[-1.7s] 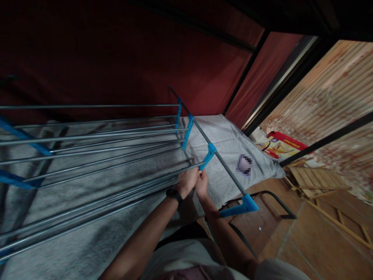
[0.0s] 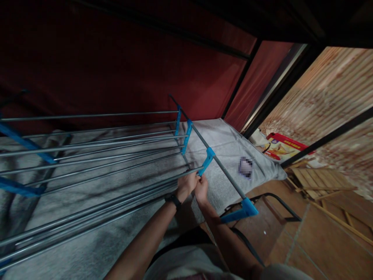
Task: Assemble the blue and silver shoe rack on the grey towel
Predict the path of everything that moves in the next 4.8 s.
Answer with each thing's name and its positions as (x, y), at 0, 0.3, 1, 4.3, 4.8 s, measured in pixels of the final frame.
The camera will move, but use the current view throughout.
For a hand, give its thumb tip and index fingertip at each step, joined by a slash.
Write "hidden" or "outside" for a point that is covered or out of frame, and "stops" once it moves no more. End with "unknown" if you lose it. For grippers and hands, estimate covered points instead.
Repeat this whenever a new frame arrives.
blue and silver shoe rack: (140, 163) (140, 164) (124, 174) (132, 177) (133, 179)
left hand: (198, 177)/(199, 175) (198, 177)/(199, 175) (199, 180)/(199, 181) outside outside

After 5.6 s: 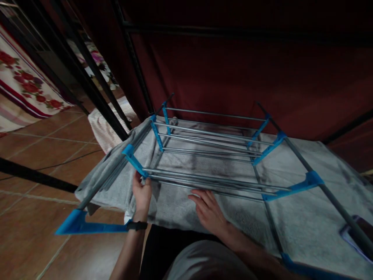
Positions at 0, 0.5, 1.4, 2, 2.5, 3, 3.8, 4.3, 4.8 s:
blue and silver shoe rack: (205, 162) (203, 159) (202, 160) (204, 160) (217, 156) (212, 156) (204, 161) stops
left hand: (148, 177)/(140, 169) (144, 170)/(141, 163) stops
right hand: (200, 204)/(188, 196) (179, 176)/(173, 173) (179, 176)/(173, 173) (178, 176)/(174, 174) (176, 174)/(175, 173) (172, 189)/(166, 182) (181, 181)/(178, 179) (176, 184)/(176, 182) (177, 182)/(176, 180)

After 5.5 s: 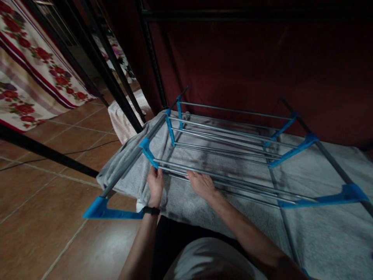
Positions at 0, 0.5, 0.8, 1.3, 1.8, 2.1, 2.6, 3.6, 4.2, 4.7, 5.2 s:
blue and silver shoe rack: (217, 159) (217, 159) (216, 159) (223, 155) (225, 154) (217, 158) (218, 158) (215, 159) (224, 154) stops
left hand: (160, 168)/(161, 166) (160, 168)/(162, 166) (160, 168)/(161, 167) (164, 165)/(163, 168) (164, 164)/(158, 153) (158, 161)/(155, 156) (157, 162)/(155, 156) (162, 175)/(161, 172) unknown
right hand: (187, 178)/(187, 176) (187, 177)/(188, 178) (187, 177)/(187, 178) (184, 178)/(187, 173) (183, 171)/(183, 167) (185, 170)/(183, 169) (182, 170)/(182, 170) (194, 185)/(191, 183) (197, 185)/(194, 182) (277, 215)/(274, 208) (284, 214)/(281, 204)

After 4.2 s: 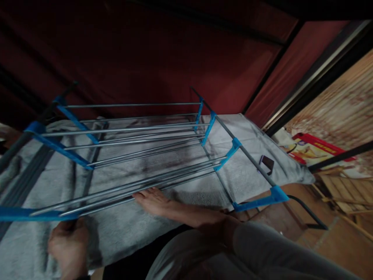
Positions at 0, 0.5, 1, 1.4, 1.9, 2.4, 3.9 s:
right hand: (141, 202)/(137, 200) (215, 181)/(213, 177) (219, 177)/(216, 171) (219, 177)/(216, 172) (219, 177)/(215, 173) (218, 177)/(215, 173) (218, 177)/(219, 172)

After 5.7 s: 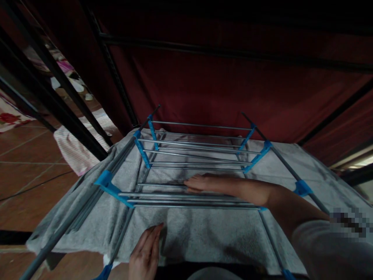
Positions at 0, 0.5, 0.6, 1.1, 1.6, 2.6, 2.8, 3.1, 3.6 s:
right hand: (187, 187)/(192, 188) (185, 173)/(183, 174) (184, 172)/(181, 173) (228, 184)/(226, 185) (277, 140)/(272, 142) (267, 141)/(261, 145) stops

